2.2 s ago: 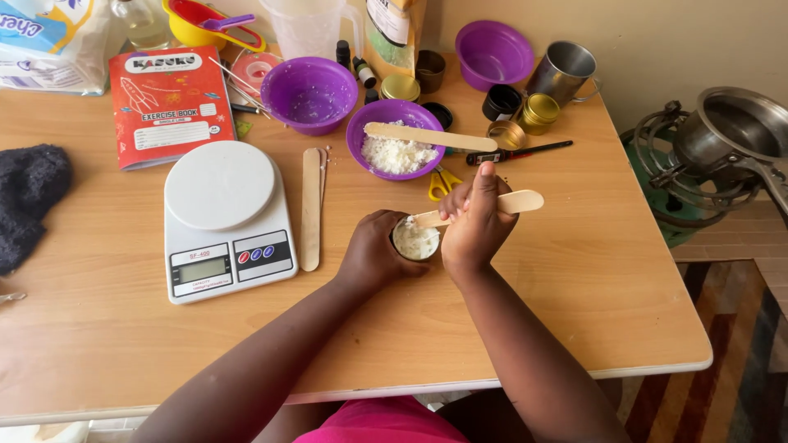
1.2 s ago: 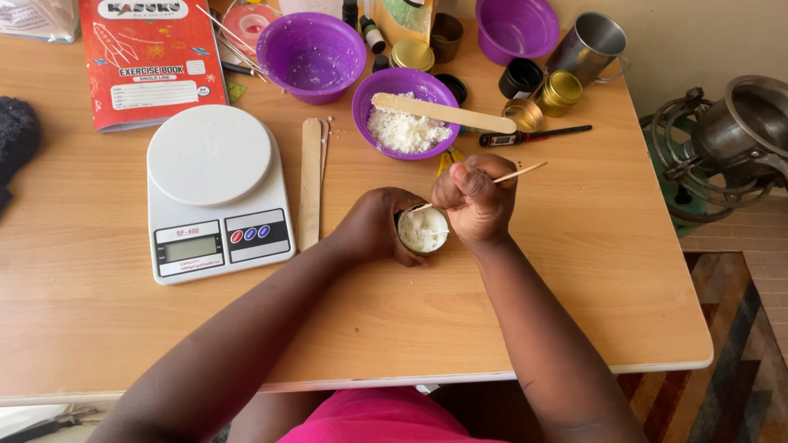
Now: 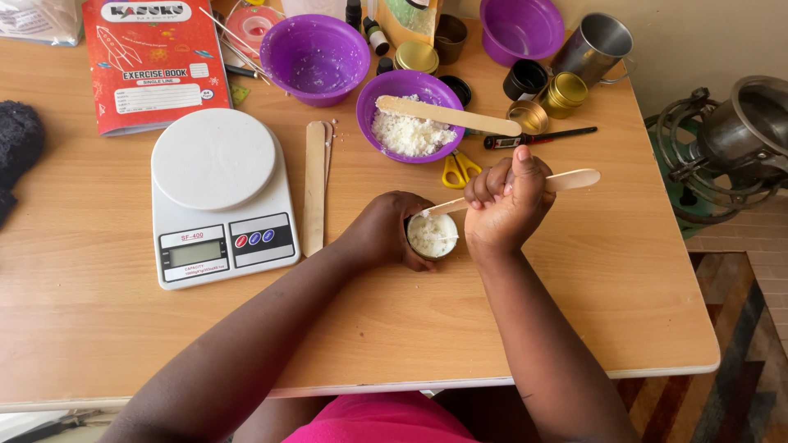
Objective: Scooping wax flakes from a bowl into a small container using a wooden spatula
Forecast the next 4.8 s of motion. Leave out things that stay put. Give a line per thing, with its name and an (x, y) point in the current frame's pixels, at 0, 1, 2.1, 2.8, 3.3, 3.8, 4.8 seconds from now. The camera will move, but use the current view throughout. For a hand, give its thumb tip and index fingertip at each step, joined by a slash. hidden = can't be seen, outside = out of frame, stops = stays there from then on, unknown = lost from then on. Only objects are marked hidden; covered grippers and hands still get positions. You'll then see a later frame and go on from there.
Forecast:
small round metal tin of wax: (432, 234) (433, 235) (423, 248) (431, 233) (432, 238) (427, 237) (426, 229)
flat wooden spatula: (510, 193) (509, 189) (455, 226) (499, 193) (481, 202) (467, 219) (488, 211)
left hand: (430, 273)/(438, 217) (429, 275)/(439, 222) (420, 281)/(428, 240) (426, 273)/(437, 219) (424, 275)/(431, 227) (429, 273)/(432, 223) (437, 269)/(435, 214)
right hand: (522, 148)/(510, 194) (510, 153)/(515, 194) (405, 225)/(423, 239) (492, 148)/(484, 194) (445, 199)/(463, 218) (444, 186)/(446, 228) (469, 176)/(468, 216)

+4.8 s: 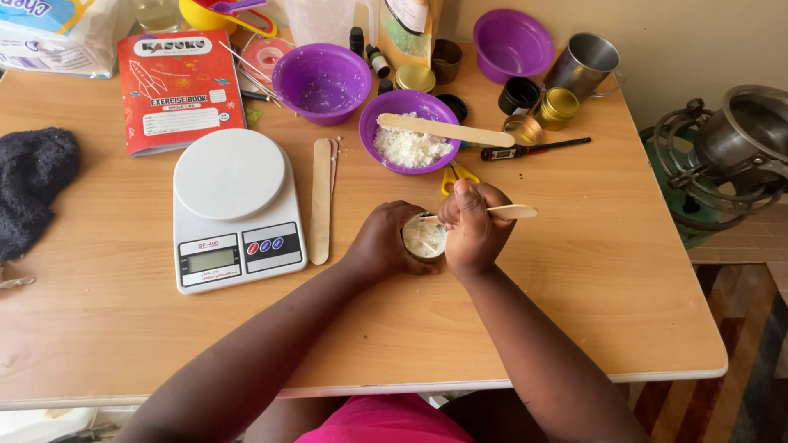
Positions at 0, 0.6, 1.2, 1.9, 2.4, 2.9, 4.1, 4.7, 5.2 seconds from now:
small round metal tin of wax: (425, 236) (428, 238) (431, 238) (428, 240) (428, 240) (428, 245) (413, 132) (412, 116) (414, 119)
flat wooden spatula: (479, 215) (490, 218) (493, 203) (474, 212) (486, 203) (454, 210) (476, 188) (468, 155) (476, 162)
left hand: (436, 274)/(433, 222) (427, 277)/(430, 224) (433, 275)/(434, 219) (429, 278)/(433, 226) (430, 281)/(433, 229) (434, 283)/(432, 235) (392, 147)/(430, 100) (397, 123)/(430, 83) (405, 121)/(436, 90)
right hand: (460, 183)/(461, 220) (473, 190)/(468, 222) (496, 163)/(484, 205) (439, 194)/(449, 227) (468, 180)/(480, 212) (420, 207)/(438, 229) (473, 169)/(454, 149) (463, 135)/(445, 128) (472, 150)/(451, 139)

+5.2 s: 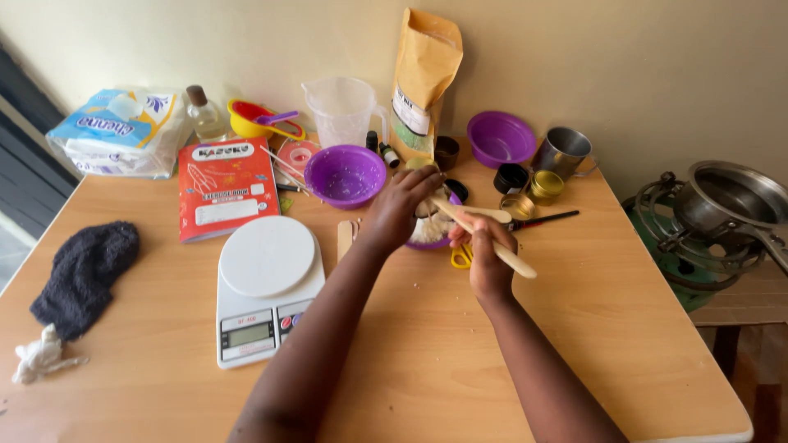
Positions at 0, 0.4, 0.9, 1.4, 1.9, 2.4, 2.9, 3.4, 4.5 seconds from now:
flat wooden spatula: (481, 234) (481, 239) (494, 230) (455, 246) (452, 249) (451, 250) (470, 240) (478, 231) (472, 237)
left hand: (419, 202)/(444, 178) (416, 199)/(439, 178) (416, 196)/(431, 175) (419, 195)/(428, 177) (408, 207)/(428, 175) (407, 206)/(429, 173) (403, 204)/(419, 173) (415, 208)/(426, 178) (426, 195)/(431, 184)
right hand: (477, 225)/(459, 216) (475, 229)/(461, 220) (499, 217)/(470, 212) (450, 242)/(434, 236) (447, 248)/(434, 247) (447, 245)/(429, 230) (465, 238)/(451, 229) (461, 222)/(458, 209) (458, 225)/(449, 223)

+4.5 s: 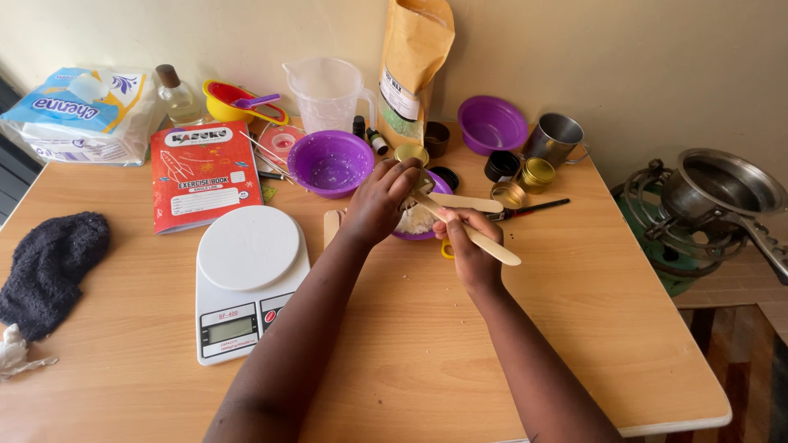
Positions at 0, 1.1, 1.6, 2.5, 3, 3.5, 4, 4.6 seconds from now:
small round metal tin of wax: (416, 185) (397, 170) (416, 240) (434, 314) stops
flat wooden spatula: (463, 228) (481, 218) (475, 212) (374, 166) (353, 143) (348, 143) (361, 148) (360, 144)
flat wooden spatula: (456, 201) (456, 201) (455, 201) (454, 201) (457, 185) (454, 177) (439, 202) (428, 212)
left hand: (416, 184)/(420, 173) (390, 173)/(389, 153) (436, 270)/(408, 228) (410, 173)/(405, 179) (372, 148)/(379, 167) (365, 148)/(371, 167) (386, 162)/(378, 171) (383, 179)/(379, 187)
right hand: (449, 215)/(440, 213) (479, 202)/(461, 210) (500, 197)/(474, 195) (464, 195)/(479, 177) (473, 203)/(486, 200) (477, 195)/(484, 196) (461, 205)/(462, 197) (444, 225)/(444, 219)

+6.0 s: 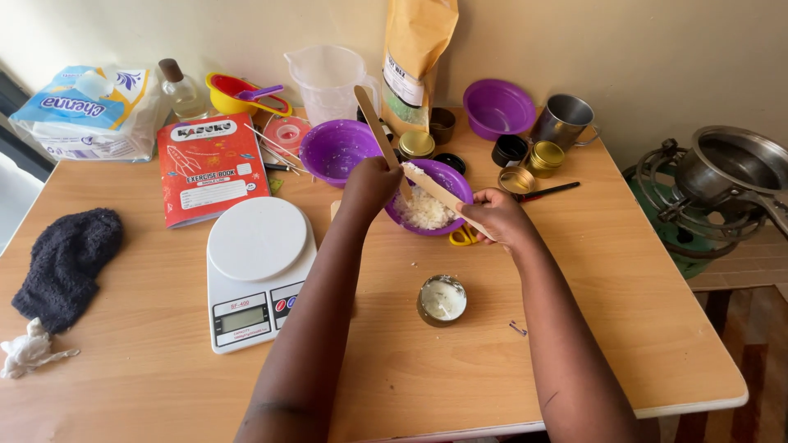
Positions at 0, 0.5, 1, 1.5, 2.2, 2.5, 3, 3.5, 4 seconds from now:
flat wooden spatula: (384, 144) (388, 140) (374, 133) (386, 132) (402, 138) (401, 137) (395, 136) (399, 136) (382, 138)
flat wooden spatula: (451, 202) (460, 183) (454, 195) (476, 204) (464, 203) (467, 203) (472, 198) (484, 198) (479, 197)
left hand: (399, 170)/(393, 179) (395, 158)/(392, 169) (380, 135)/(379, 158) (395, 138)/(390, 159) (410, 143)/(415, 155) (411, 145)/(416, 158) (405, 142)/(412, 149) (409, 142)/(412, 151) (394, 141)/(399, 147)
right hand: (456, 206)/(468, 203) (468, 186)/(478, 166) (437, 182)/(438, 187) (466, 186)/(471, 188) (438, 197)/(458, 198) (440, 195)/(457, 198) (442, 191)/(458, 195) (457, 189)/(472, 193) (448, 190)/(463, 194)

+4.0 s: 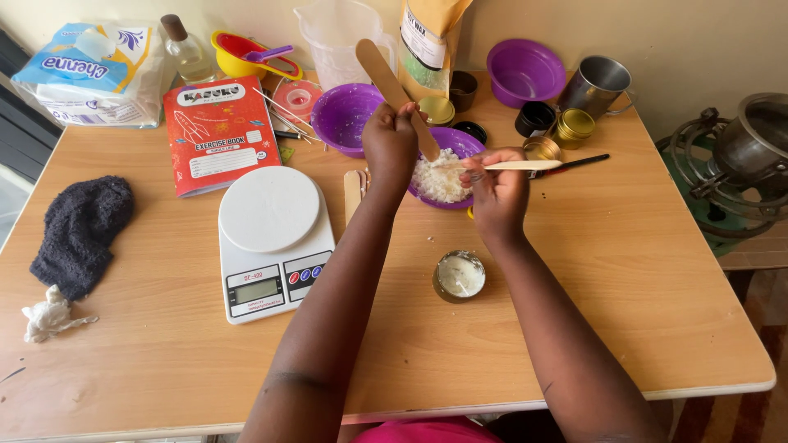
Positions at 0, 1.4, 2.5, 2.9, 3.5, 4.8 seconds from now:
flat wooden spatula: (399, 101) (387, 112) (389, 119) (387, 120) (384, 120) (378, 120)
flat wooden spatula: (502, 166) (514, 164) (494, 164) (501, 163) (480, 171) (491, 167)
left hand: (411, 105)/(417, 111) (387, 92)/(406, 111) (392, 94)/(398, 136) (389, 94)/(394, 135) (390, 97)/(397, 134) (373, 93)/(388, 136)
right hand: (469, 159)/(485, 163) (489, 158)/(516, 138) (473, 162)/(483, 145) (479, 160)/(492, 147) (458, 170)/(465, 158) (466, 164)/(479, 157)

